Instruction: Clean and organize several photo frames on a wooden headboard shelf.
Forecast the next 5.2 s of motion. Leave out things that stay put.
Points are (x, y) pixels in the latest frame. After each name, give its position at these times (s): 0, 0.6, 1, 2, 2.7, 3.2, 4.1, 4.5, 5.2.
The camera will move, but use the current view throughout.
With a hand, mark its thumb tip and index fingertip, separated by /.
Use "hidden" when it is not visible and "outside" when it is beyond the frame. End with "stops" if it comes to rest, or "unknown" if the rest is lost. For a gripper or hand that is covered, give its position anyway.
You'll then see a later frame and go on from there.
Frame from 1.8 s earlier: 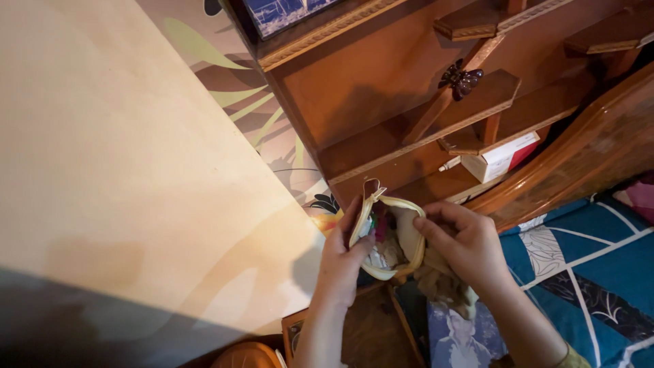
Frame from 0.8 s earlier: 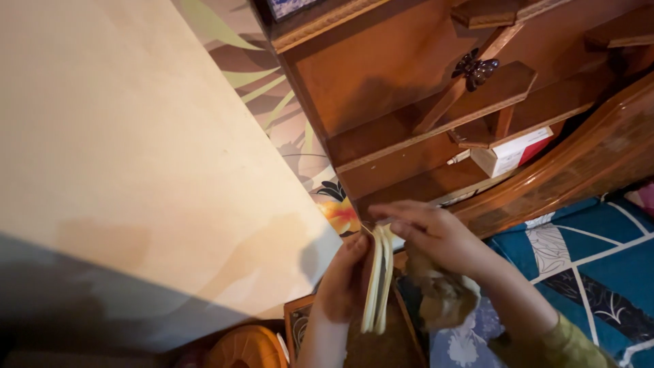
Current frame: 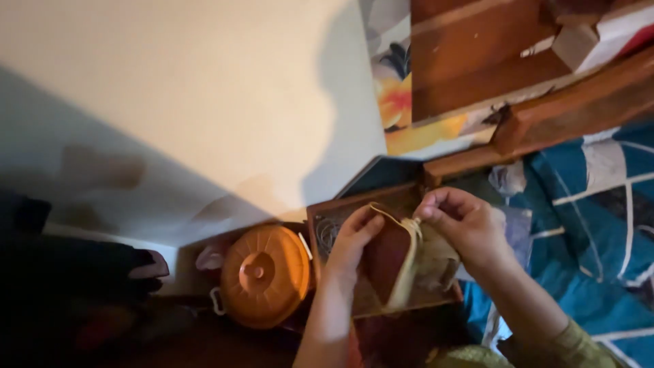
brown zip pouch: (391, 256) (376, 312) (433, 351) (430, 362) (443, 323) hidden hidden hidden hidden
tan dusting cloth: (437, 261) outside outside outside outside (431, 346) outside (515, 331) (540, 314)
large framed portrait of man in white cap: (511, 240) (511, 240) (511, 240) (511, 240) (511, 240) (511, 240) (511, 240) (494, 237) (518, 253)
wooden nightstand drawer: hidden hidden hidden (413, 359) (418, 366) (415, 363) (396, 316) hidden hidden
left hand: (376, 215)/(378, 207) (354, 266)/(362, 258) (402, 317)/(403, 310) outside outside outside (406, 322)/(405, 319) (460, 273)/(454, 269) (498, 258)/(493, 256)
right hand: (425, 211)/(425, 209) (410, 367)/(412, 358) outside/(450, 366) outside/(451, 366) (452, 325)/(462, 328) (437, 329)/(443, 310) (478, 360)/(469, 352) (532, 325)/(524, 304) (570, 315)/(559, 299)

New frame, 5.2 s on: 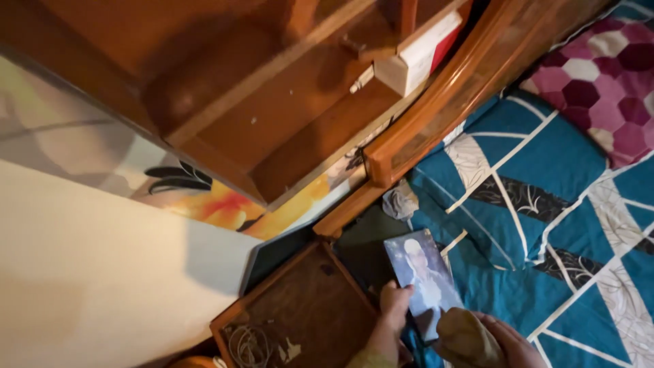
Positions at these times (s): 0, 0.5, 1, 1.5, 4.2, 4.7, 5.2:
tan dusting cloth: (466, 339) (489, 302) (570, 321) (629, 348) hidden hidden (621, 356)
large framed portrait of man in white cap: (424, 281) (456, 301) (477, 356) (483, 367) (453, 172) hidden hidden
left hand: (412, 286)/(409, 283) (426, 328)/(419, 306) (440, 365)/(425, 342) outside/(416, 356) (377, 234)/(370, 208) unknown
right hand: (488, 329)/(474, 313) (449, 314)/(461, 275) (489, 284)/(499, 259) (505, 303)/(540, 242) unknown

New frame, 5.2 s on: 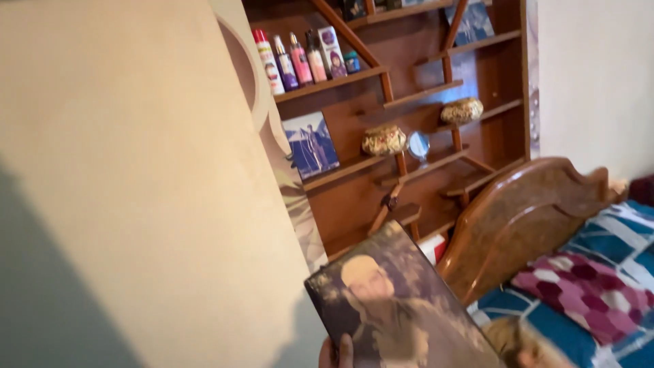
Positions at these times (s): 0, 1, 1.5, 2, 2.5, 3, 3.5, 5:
tan dusting cloth: (516, 342) (650, 283) (580, 126) (610, 144) outside outside (651, 97) (567, 54)
large framed portrait of man in white cap: hidden (586, 246) (559, 182) (542, 171) (651, 101) outside (615, 76) (528, 44)
small framed photo of man with tent and mountains: (470, 22) (470, 22) (470, 22) (470, 22) (470, 22) (470, 22) (470, 22) (432, 74)
right hand: (622, 322)/(592, 298) (588, 269)/(620, 237) (563, 127)/(562, 111) (601, 141)/(596, 138) outside outside/(643, 41) outside/(646, 88) (558, 32)/(551, 38)

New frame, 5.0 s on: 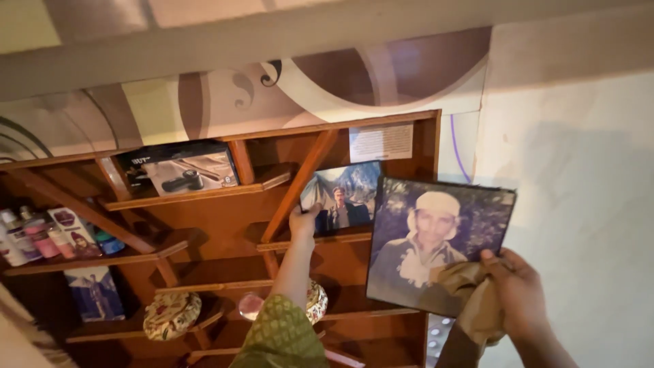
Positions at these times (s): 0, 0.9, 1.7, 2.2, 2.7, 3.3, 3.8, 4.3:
tan dusting cloth: (476, 302) (429, 284) (416, 280) (395, 300) (319, 363) outside (287, 365) (284, 356)
large framed portrait of man in white cap: (437, 245) (401, 213) (382, 223) (371, 246) (280, 331) (272, 335) (273, 321) (269, 321)
small framed photo of man with tent and mountains: (343, 197) (335, 319) outside outside outside outside outside outside
left hand: (319, 204)/(313, 199) (280, 322)/(286, 319) outside outside outside outside unknown
right hand: (488, 254)/(483, 252) (437, 215)/(442, 216) (422, 225)/(426, 221) (402, 252)/(404, 248) (318, 323)/(324, 316) (300, 336)/(306, 333) (303, 320)/(308, 317) (296, 322)/(302, 312)

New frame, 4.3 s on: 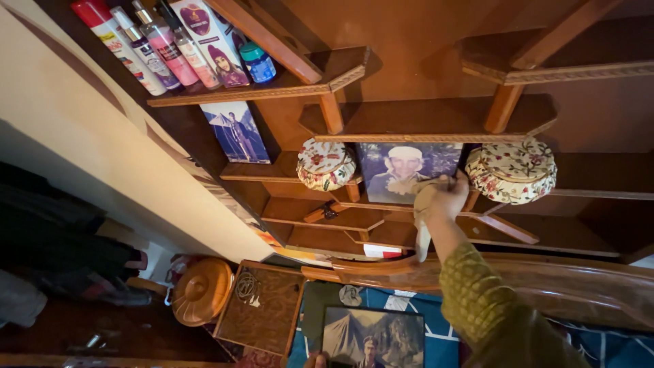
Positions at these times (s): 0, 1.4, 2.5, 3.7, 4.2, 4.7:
tan dusting cloth: (425, 210) (454, 147) (451, 287) (439, 236) (469, 307) outside
large framed portrait of man in white cap: (407, 172) (393, 97) (367, 228) (405, 172) (425, 255) (622, 213)
small framed photo of man with tent and mountains: (373, 340) (382, 235) (359, 303) (392, 262) hidden hidden
left hand: (325, 353)/(323, 345) (354, 160)/(353, 151) (338, 264)/(334, 258) (372, 196)/(370, 193) (384, 285)/(382, 278) (501, 264)/(498, 251)
right hand: (441, 177)/(451, 167) (472, 87)/(474, 72) (437, 247)/(432, 231) (436, 192)/(460, 175) (481, 279)/(501, 264) outside

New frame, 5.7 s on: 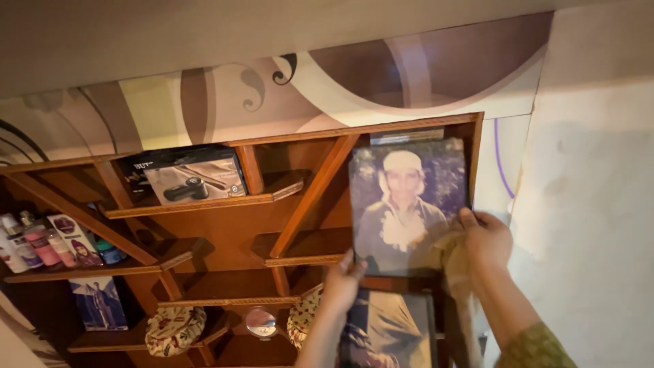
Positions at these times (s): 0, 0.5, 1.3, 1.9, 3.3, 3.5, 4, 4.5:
tan dusting cloth: (457, 281) (418, 258) (410, 267) (423, 290) outside outside outside outside
large framed portrait of man in white cap: (409, 208) (383, 189) (360, 192) (360, 189) (364, 201) stops
small framed photo of man with tent and mountains: (386, 332) (362, 303) (359, 307) (367, 323) (404, 312) (399, 302) (404, 295) (401, 294)
left hand: (366, 257)/(359, 244) (340, 238)/(337, 216) (327, 236)/(322, 221) (330, 248)/(318, 234) (361, 316)/(347, 310) (368, 299)/(361, 295) (372, 293)/(365, 287) outside/(386, 347)
right hand: (464, 211)/(469, 217) (429, 182)/(433, 186) (402, 187)/(409, 189) (410, 215)/(429, 203) outside/(471, 349) outside/(436, 333) outside/(435, 351) outside

